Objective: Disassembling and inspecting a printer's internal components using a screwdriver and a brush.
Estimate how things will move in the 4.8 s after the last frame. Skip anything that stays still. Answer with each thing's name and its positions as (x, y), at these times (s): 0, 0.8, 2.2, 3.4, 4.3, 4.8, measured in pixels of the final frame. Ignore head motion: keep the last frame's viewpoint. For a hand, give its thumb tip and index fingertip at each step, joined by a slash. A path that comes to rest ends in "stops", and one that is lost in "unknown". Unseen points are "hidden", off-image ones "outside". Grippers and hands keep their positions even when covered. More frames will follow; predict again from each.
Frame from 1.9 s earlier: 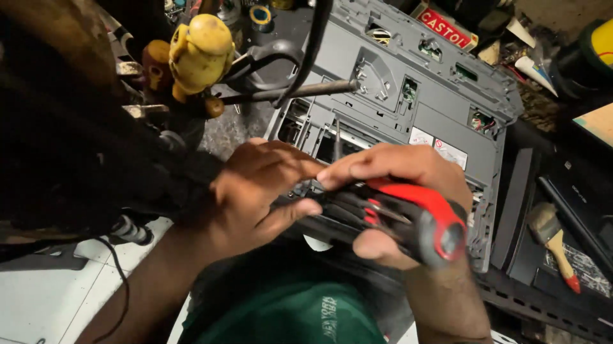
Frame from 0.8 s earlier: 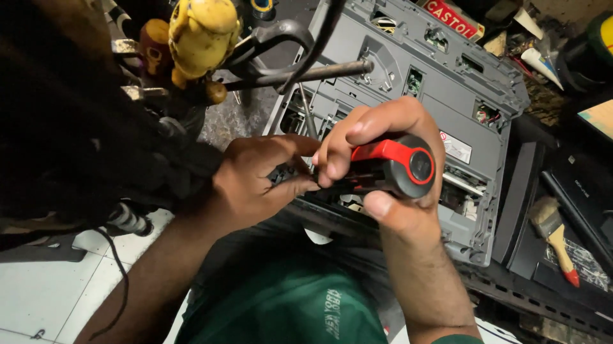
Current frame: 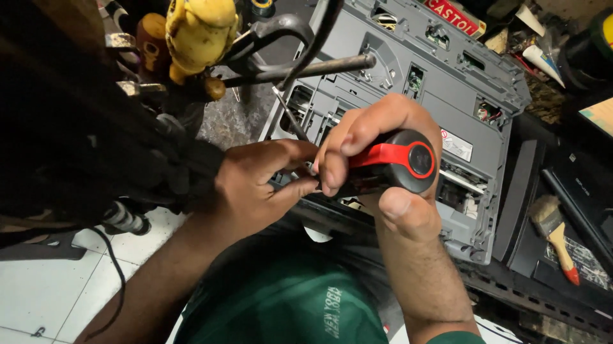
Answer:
red and black multi-bit screwdriver: (385, 166) (361, 146) (341, 128) (376, 157) (369, 167) (351, 154)
left hand: (320, 181)/(320, 158) (293, 185)/(298, 169) (344, 170)/(340, 149) (377, 196)/(351, 130) (351, 213)/(359, 136) (325, 203)/(345, 130)
right hand: (384, 194)/(353, 146) (376, 154)/(352, 113) (310, 158)/(374, 124) (360, 216)/(375, 85) (392, 183)/(337, 199) (374, 161)/(320, 158)

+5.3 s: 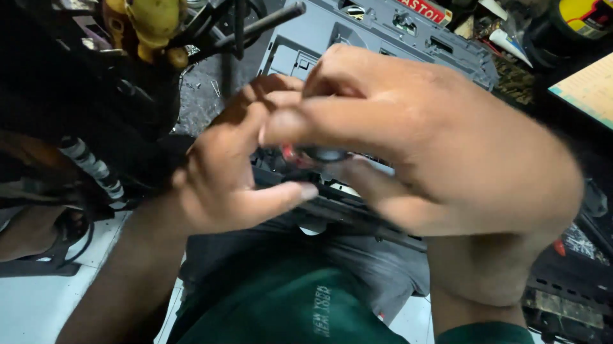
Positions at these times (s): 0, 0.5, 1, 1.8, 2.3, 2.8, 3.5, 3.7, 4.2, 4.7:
red and black multi-bit screwdriver: (311, 153) (333, 154) (332, 102) (319, 124) (326, 113) (329, 121) (374, 150) (359, 137) (333, 152) (361, 150)
left hand: (315, 188)/(301, 101) (309, 193)/(297, 124) (314, 182)/(286, 90) (317, 174)/(286, 112) (296, 169)/(284, 136) (294, 173)/(291, 153) (296, 162)/(294, 160) (290, 160)/(290, 163) (293, 164)/(282, 159) (286, 173)/(283, 156)
right hand: (334, 153)/(285, 143) (320, 185)/(302, 115) (337, 108)/(344, 52) (348, 145)/(308, 58) (364, 128)/(311, 34) (324, 157)/(319, 80) (407, 190)/(364, 120) (406, 166)/(313, 106) (385, 165)/(338, 92) (435, 111)/(346, 107)

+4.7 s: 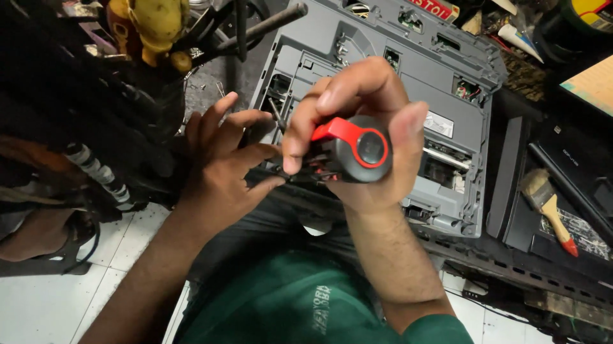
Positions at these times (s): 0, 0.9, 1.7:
red and black multi-bit screwdriver: (347, 153) (411, 160) (588, 223)
left hand: (283, 174)/(279, 157) (274, 182)/(273, 169) (355, 52)/(363, 32)
right hand: (420, 112)/(332, 109) (515, 136)/(426, 119) outside

